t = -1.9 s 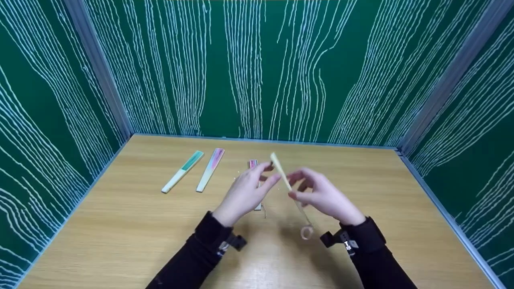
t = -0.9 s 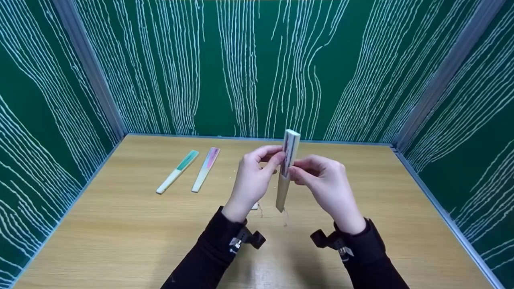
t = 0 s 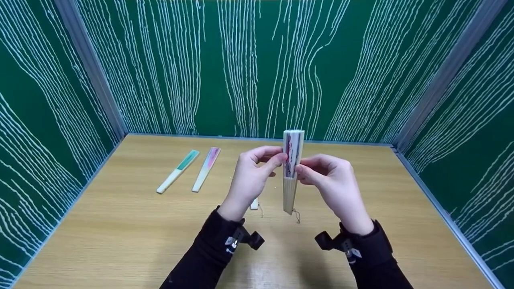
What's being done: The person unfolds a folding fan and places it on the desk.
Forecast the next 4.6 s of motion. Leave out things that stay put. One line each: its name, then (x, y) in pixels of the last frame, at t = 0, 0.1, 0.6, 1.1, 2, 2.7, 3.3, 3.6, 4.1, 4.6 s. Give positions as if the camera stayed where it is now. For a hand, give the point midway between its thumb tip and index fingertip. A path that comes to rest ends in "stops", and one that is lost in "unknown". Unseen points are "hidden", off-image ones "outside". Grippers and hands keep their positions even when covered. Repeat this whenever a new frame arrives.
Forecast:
white folding fan with red blossoms: (292, 171) (292, 171) (295, 167) (296, 162) (293, 157) (298, 150) (300, 146) (300, 143) (301, 139) (302, 134)
left hand: (296, 152) (296, 151) (295, 150) (290, 146) (282, 144) (277, 140) (273, 139) (270, 138) (266, 137) (264, 135)
right hand: (308, 165) (309, 164) (315, 159) (321, 155) (324, 156) (336, 150) (342, 148) (344, 147) (348, 146) (353, 144)

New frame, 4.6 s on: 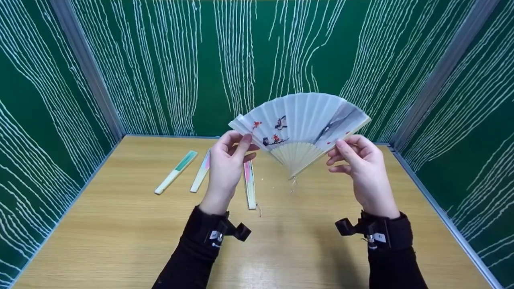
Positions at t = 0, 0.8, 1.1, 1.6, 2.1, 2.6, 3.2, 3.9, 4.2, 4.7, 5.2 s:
white folding fan with red blossoms: (298, 133) (299, 125) (298, 120) (299, 113) (299, 106) (298, 97) (301, 102) (298, 110) (301, 127) (325, 146) (372, 168)
left hand: (260, 134) (254, 131) (251, 129) (246, 128) (245, 126) (243, 125) (243, 126) (248, 130) (261, 145) (266, 160) (263, 186)
right hand: (349, 142) (354, 141) (355, 141) (357, 140) (360, 139) (363, 139) (367, 137) (306, 157) (317, 155) (337, 165) (374, 174)

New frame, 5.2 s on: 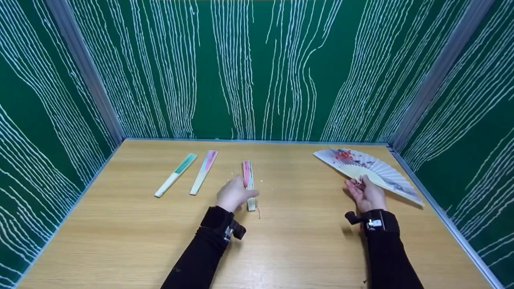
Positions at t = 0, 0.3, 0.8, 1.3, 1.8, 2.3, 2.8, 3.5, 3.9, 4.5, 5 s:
pink and blue folding fan: (249, 185) (249, 185) (257, 186) (291, 173) (287, 171) (270, 177) (271, 175) (270, 175) (272, 172) (274, 167) (274, 166)
left hand: (262, 188) (262, 195) (271, 200) (294, 194) (297, 187) (283, 154) (285, 156) (284, 156) (282, 155) (279, 152) (274, 149)
right hand: (372, 175) (370, 174) (330, 169) (307, 162) (300, 164) (288, 173) (292, 172) (295, 171) (299, 169) (305, 163) (307, 162)

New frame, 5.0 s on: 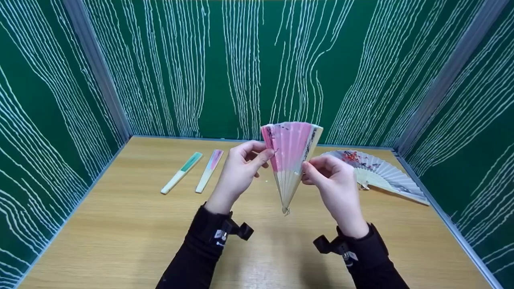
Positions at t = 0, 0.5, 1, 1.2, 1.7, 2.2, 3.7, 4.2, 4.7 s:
pink and blue folding fan: (289, 164) (289, 163) (290, 159) (288, 157) (290, 154) (292, 149) (294, 137) (294, 132) (293, 126)
left hand: (282, 149) (280, 148) (276, 144) (274, 144) (271, 141) (268, 139) (258, 133) (255, 131) (250, 129)
right hand: (314, 163) (317, 163) (321, 161) (322, 160) (326, 159) (331, 157) (342, 149) (347, 148) (349, 147)

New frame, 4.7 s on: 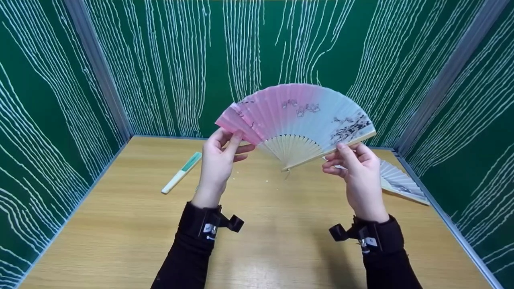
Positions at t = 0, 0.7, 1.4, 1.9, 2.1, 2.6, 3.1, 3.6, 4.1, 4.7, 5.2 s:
pink and blue folding fan: (293, 126) (291, 117) (290, 111) (288, 106) (290, 103) (290, 108) (286, 129) (305, 173) (307, 188) (334, 181) (346, 188)
left hand: (251, 129) (245, 127) (241, 126) (239, 126) (238, 126) (237, 127) (270, 143) (282, 171) (286, 197) (224, 175) (220, 183)
right hand: (349, 147) (352, 146) (354, 145) (355, 144) (357, 144) (356, 145) (334, 153) (293, 183) (295, 206) (317, 195) (305, 192)

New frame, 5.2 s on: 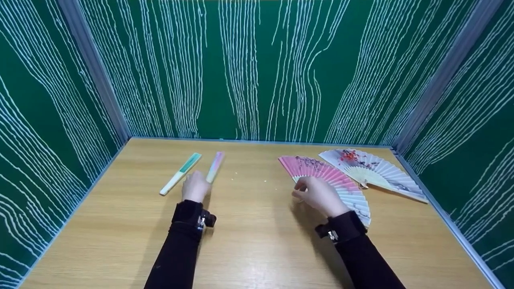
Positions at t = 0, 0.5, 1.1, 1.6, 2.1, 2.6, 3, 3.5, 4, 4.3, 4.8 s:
pale pink and lilac folding fan: (213, 171) (283, 168) (281, 168) (281, 170) (283, 170) (284, 167) (285, 165) (287, 162) (286, 159) (285, 158) (284, 155)
left hand: (218, 184) (274, 187) (289, 160) (290, 164) (291, 165) (289, 163) (287, 161) (284, 159) (280, 158) (278, 156) (276, 154)
right hand: (304, 191) (293, 172) (292, 171) (295, 169) (298, 170) (302, 169) (306, 166) (312, 162) (315, 161) stops

